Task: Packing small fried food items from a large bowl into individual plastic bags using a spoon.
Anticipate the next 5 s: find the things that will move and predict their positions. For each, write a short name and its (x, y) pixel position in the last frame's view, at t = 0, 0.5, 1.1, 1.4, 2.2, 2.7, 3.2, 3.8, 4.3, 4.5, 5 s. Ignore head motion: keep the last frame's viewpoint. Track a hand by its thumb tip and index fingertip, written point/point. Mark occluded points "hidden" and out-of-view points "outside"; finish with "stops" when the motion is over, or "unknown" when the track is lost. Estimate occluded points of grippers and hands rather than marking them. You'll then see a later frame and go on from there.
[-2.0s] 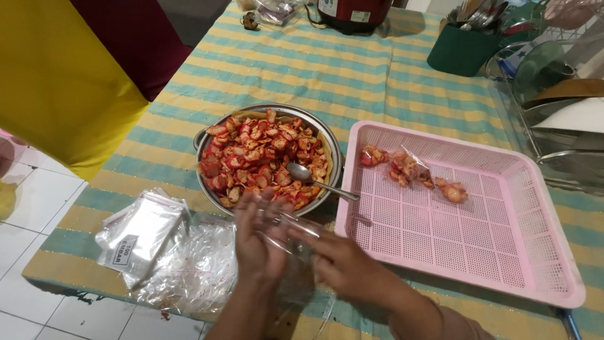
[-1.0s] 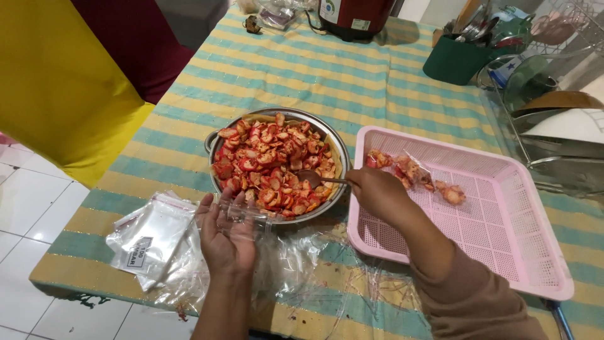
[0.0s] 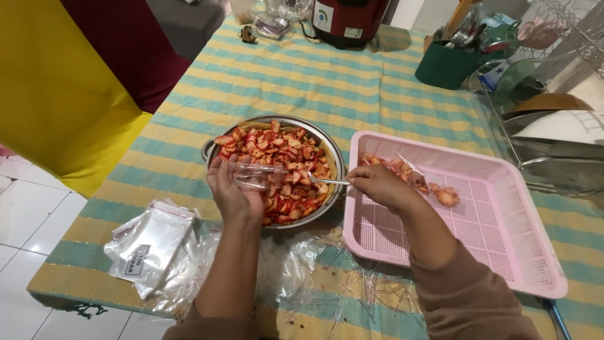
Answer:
metal spoon: (327, 181) (331, 169) (304, 157) (313, 152) (318, 188) (314, 194) (315, 192) (318, 185) (311, 198) (311, 199) (330, 174)
small clear plastic bag: (253, 176) (263, 161) (275, 158) (260, 161) (250, 165) stops
left hand: (221, 165)/(216, 164) (239, 149)/(229, 152) (253, 155)/(243, 156) (233, 157)/(230, 158) (222, 162)/(214, 161) (226, 163)/(219, 161) (223, 161)/(216, 161) stops
right hand: (352, 183)/(343, 182) (365, 170)/(353, 169) (328, 163)/(318, 160) (352, 167)/(340, 159) (342, 193)/(336, 194) (336, 198)/(330, 197) (336, 202)/(329, 199) (349, 187)/(341, 183) (335, 200)/(327, 198) (341, 200)/(333, 199) (366, 171)/(356, 167)

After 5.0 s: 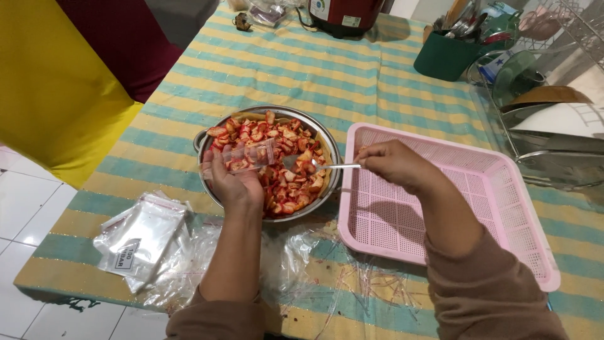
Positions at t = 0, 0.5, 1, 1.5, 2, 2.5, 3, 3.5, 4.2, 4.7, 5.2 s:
metal spoon: (327, 167) (285, 148) (296, 140) (314, 173) (314, 179) (328, 169) (330, 174) (319, 176) (316, 189) (325, 173) (288, 150)
small clear plastic bag: (243, 158) (257, 155) (253, 154) (232, 158) (231, 159) (235, 158) (235, 158) (235, 157) (235, 158) (237, 158) (256, 161)
left hand: (216, 155)/(208, 155) (234, 156)/(243, 156) (224, 155)/(239, 160) (206, 158)/(220, 160) (204, 158)/(217, 157) (206, 156)/(219, 155) (206, 158)/(220, 156) (206, 156)/(219, 156) (206, 157)/(219, 155) (208, 159)/(221, 157) (228, 158)/(245, 166)
right hand: (363, 165)/(353, 160) (320, 156)/(308, 154) (336, 156)/(320, 150) (337, 185)/(330, 184) (343, 184)/(336, 183) (357, 174)/(350, 171) (355, 179)/(349, 177) (345, 181)/(336, 180) (344, 187)/(335, 186) (357, 170)/(350, 169) (327, 159)/(312, 150)

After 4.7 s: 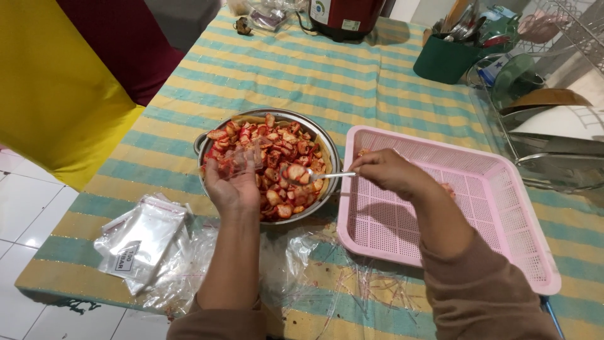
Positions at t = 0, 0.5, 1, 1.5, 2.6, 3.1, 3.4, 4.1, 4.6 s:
metal spoon: (325, 176) (288, 153) (319, 175) (306, 179) (306, 179) (306, 179) (306, 179) (306, 179) (313, 179)
small clear plastic bag: (237, 161) (256, 163) (251, 171) (287, 188) (298, 194) (297, 194) (295, 193) (285, 191) (259, 181)
left hand: (209, 162)/(221, 160) (229, 161)/(245, 169) (225, 172)/(245, 168) (260, 178)/(284, 182) (311, 214)/(280, 176) (312, 221)/(284, 189) (303, 217)/(282, 190) (268, 199)/(259, 190) (236, 196)/(231, 185)
right hand: (356, 172)/(350, 171) (326, 161)/(311, 152) (344, 185)/(339, 185) (301, 188)/(301, 183) (316, 189)/(316, 183) (313, 195)/(312, 185) (314, 190)/(315, 183) (306, 200)/(302, 189) (333, 184)/(336, 187)

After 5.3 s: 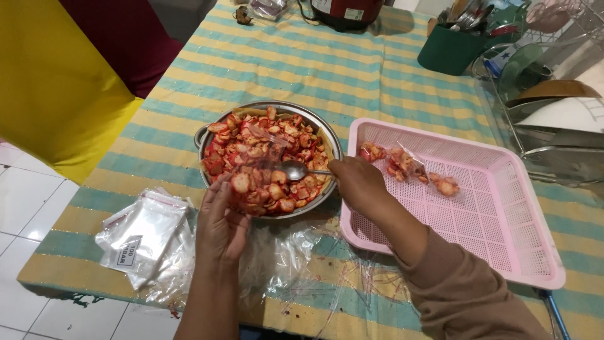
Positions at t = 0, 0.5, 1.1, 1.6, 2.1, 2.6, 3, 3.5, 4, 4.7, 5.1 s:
metal spoon: (313, 172) (311, 181) (331, 147) (338, 119) (314, 181) stops
small clear plastic bag: (253, 175) (252, 177) (266, 180) (266, 173) (276, 175) (304, 192) (304, 200) (311, 208) (311, 203) (358, 174) (486, 165)
left hand: (224, 185)/(226, 178) (219, 184)/(223, 180) (239, 183)/(240, 183) (232, 181)/(237, 179) (249, 190)/(251, 184) (299, 199)/(287, 176) (281, 186)/(280, 186) (286, 205)/(296, 203) (309, 215)/(291, 196) (278, 197)/(274, 185) (242, 227)/(242, 206)
right hand: (338, 182)/(335, 180) (340, 185)/(333, 188) (368, 143)/(358, 146) (372, 130)/(374, 131) (325, 175)/(328, 162) (316, 176)/(311, 168) (318, 190)/(313, 174) (333, 197)/(320, 200) (336, 189)/(324, 195) (357, 181)/(337, 174) (493, 163)/(493, 159)

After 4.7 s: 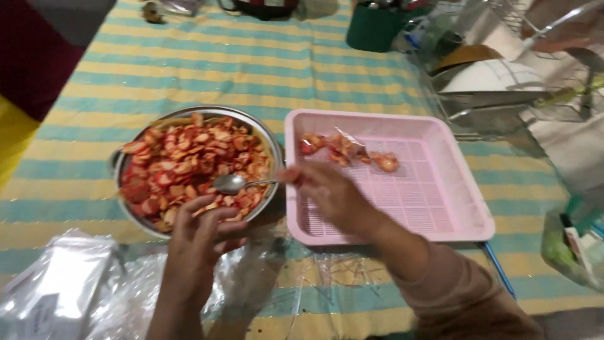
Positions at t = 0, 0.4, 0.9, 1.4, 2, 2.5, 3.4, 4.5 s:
small clear plastic bag: (291, 177) (424, 141) (421, 152) (413, 159) stops
small clear plastic bag: hidden hidden hidden hidden (243, 273) (251, 263) (255, 264) (184, 227)
left hand: (218, 212)/(214, 198) (187, 249)/(185, 226) (180, 256)/(176, 232) (195, 256)/(180, 231) (198, 273)/(197, 258) (251, 254)/(253, 252) (217, 247)/(220, 242) (145, 238)/(145, 243)
right hand: (297, 181)/(277, 177) (432, 137)/(431, 134) (438, 142)/(440, 135) (303, 267)/(288, 252) (264, 273)/(258, 272) (259, 278)/(250, 271) (273, 261)/(281, 217) (284, 177)/(295, 190)

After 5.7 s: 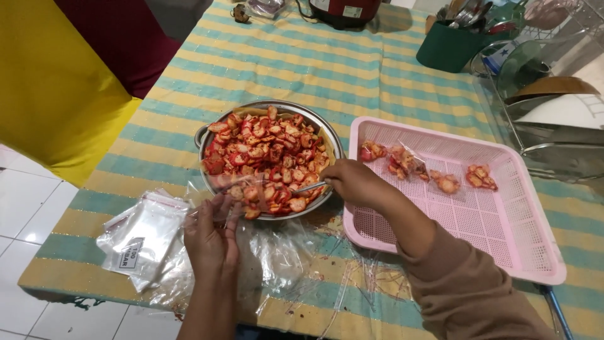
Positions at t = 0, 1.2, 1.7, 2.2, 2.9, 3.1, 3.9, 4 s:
metal spoon: (302, 189) (319, 157) (295, 139) (318, 133) (310, 174) (310, 176) (317, 154) (305, 155)
small clear plastic bag: (226, 196) (256, 160) (267, 155) (255, 161) (238, 166) (237, 166) (252, 167) (256, 166)
left hand: (203, 201)/(205, 209) (235, 165)/(239, 170) (252, 164)/(255, 168) (236, 166)/(238, 168) (214, 171)/(214, 178) (214, 172)/(215, 178) (236, 168)/(236, 174) (238, 169)/(241, 172)
right hand: (328, 186)/(321, 189) (352, 145)/(344, 148) (335, 139)/(315, 136) (355, 136)/(347, 133) (333, 176)/(328, 176) (335, 181)/(329, 179) (352, 154)/(342, 152) (341, 157)/(331, 157)

